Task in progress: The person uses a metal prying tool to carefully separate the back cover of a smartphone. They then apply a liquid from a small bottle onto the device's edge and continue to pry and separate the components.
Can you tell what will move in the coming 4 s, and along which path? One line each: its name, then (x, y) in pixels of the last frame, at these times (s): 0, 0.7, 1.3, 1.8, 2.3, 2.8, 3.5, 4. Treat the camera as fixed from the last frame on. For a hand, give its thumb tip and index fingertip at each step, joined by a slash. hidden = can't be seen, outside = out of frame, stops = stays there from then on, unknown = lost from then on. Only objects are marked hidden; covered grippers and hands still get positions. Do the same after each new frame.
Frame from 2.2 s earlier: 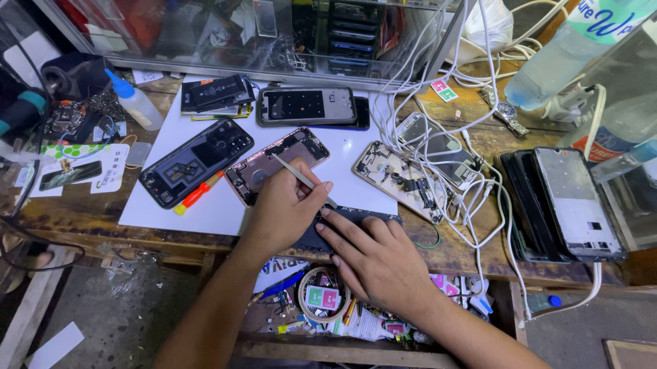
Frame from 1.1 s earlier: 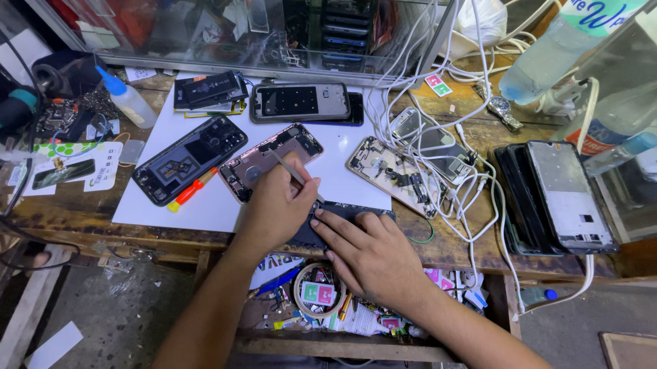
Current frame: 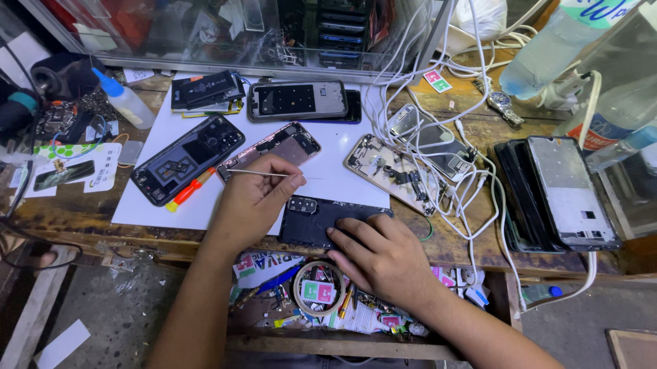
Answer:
thin metal prying tool: (269, 174) (257, 200) (259, 197) (262, 199) (271, 201) stops
left hand: (299, 181)/(299, 179) (278, 195)/(270, 205) (277, 197)/(271, 211) (283, 198)/(276, 207) (293, 200)/(284, 211) (291, 200)/(283, 209) stops

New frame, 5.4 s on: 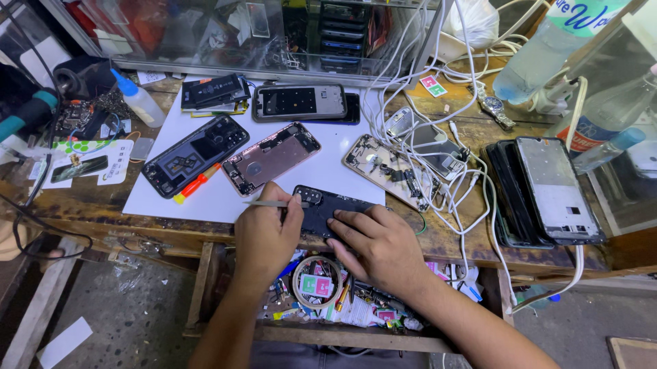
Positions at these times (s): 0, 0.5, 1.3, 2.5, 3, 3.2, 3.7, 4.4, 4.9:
thin metal prying tool: (274, 204) (276, 206) (284, 231) (282, 229) (276, 203) (275, 194) (277, 192) (270, 189) (263, 187)
left hand: (298, 198)/(288, 205) (301, 198)/(290, 207) (303, 226)/(306, 218) (304, 226)/(303, 218) (298, 203)/(290, 209) (303, 195)/(295, 202) (304, 196)/(296, 203) (297, 193)/(294, 195) (279, 178)/(297, 192)

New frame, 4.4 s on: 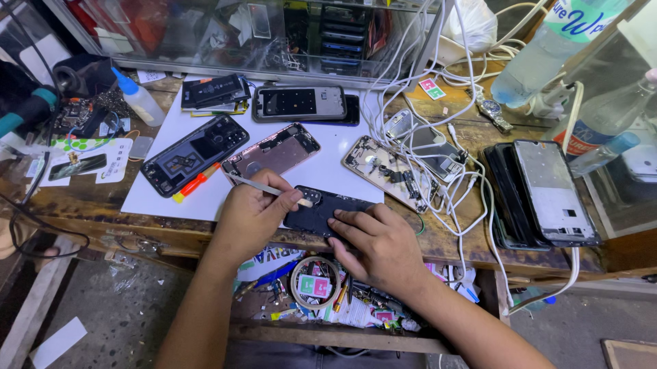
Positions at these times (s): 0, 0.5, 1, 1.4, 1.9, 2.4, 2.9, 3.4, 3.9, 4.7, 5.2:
thin metal prying tool: (269, 190) (263, 187) (267, 176) (273, 181) (274, 179) (273, 176) (275, 181) (277, 182) (270, 240) hidden hidden
left hand: (296, 194)/(293, 196) (278, 178)/(296, 192) (278, 176)/(279, 186) (285, 178)/(280, 187) (287, 179)/(283, 187) (284, 179)/(281, 187) (285, 182)/(283, 190) (289, 186)/(286, 193) (278, 239)/(281, 217) (277, 232)/(274, 228) (285, 236)/(279, 232)

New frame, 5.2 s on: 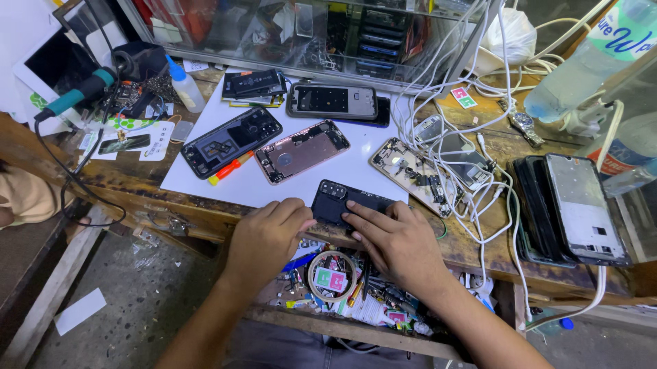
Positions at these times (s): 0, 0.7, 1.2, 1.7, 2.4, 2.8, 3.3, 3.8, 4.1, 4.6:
thin metal prying tool: hidden (296, 174) (311, 167) stops
left hand: (311, 225)/(305, 219) (312, 181)/(311, 185) (324, 173)/(322, 174) (324, 174)/(322, 173) (330, 181)/(327, 178) (329, 179)/(327, 175) (328, 174)/(324, 173) (332, 179)/(332, 174) (330, 178)/(330, 171) (330, 173)/(328, 170)
right hand: (356, 238)/(347, 216) (363, 252)/(344, 216) (346, 246)/(341, 212) stops

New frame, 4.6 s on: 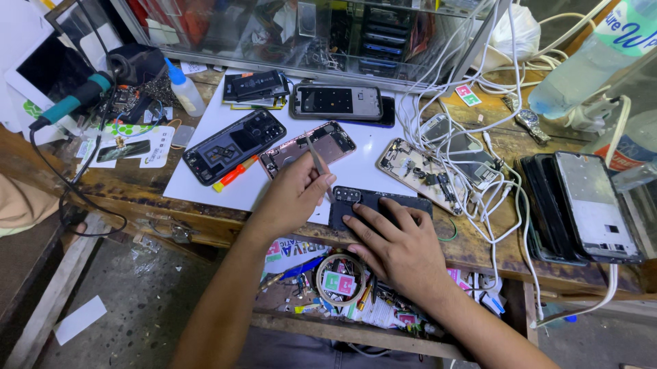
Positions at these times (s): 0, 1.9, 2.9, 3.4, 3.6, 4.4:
left hand: (334, 176)/(332, 172) (333, 178)/(330, 177) (333, 181)/(334, 176) (336, 185)/(331, 184) (333, 182)/(327, 180) (336, 190)/(330, 187)

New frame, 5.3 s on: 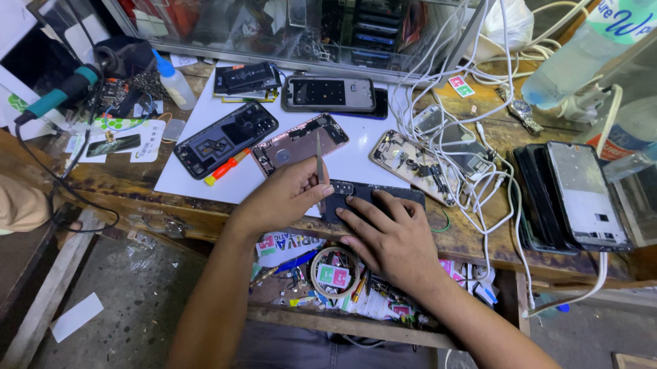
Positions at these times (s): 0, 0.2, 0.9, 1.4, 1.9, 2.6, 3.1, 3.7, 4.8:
thin metal prying tool: (320, 173) (319, 171) (323, 179) (287, 169) (291, 191) (298, 224) (308, 238) (310, 150) (312, 158)
left hand: (332, 190)/(328, 184) (330, 188)/(331, 180) (331, 196)/(324, 194) (304, 180)/(311, 181) (311, 233)/(314, 218) (308, 225)/(324, 220) (327, 242)/(329, 242) (324, 158)/(318, 155) (325, 164)/(319, 161)
right hand: (345, 240)/(341, 209) (345, 240)/(341, 210) (344, 239)/(341, 208) (345, 240)/(341, 209) (345, 241)/(343, 210) (345, 246)/(348, 212) (354, 250)/(359, 244) (345, 246)/(348, 200) (343, 244)/(340, 193)

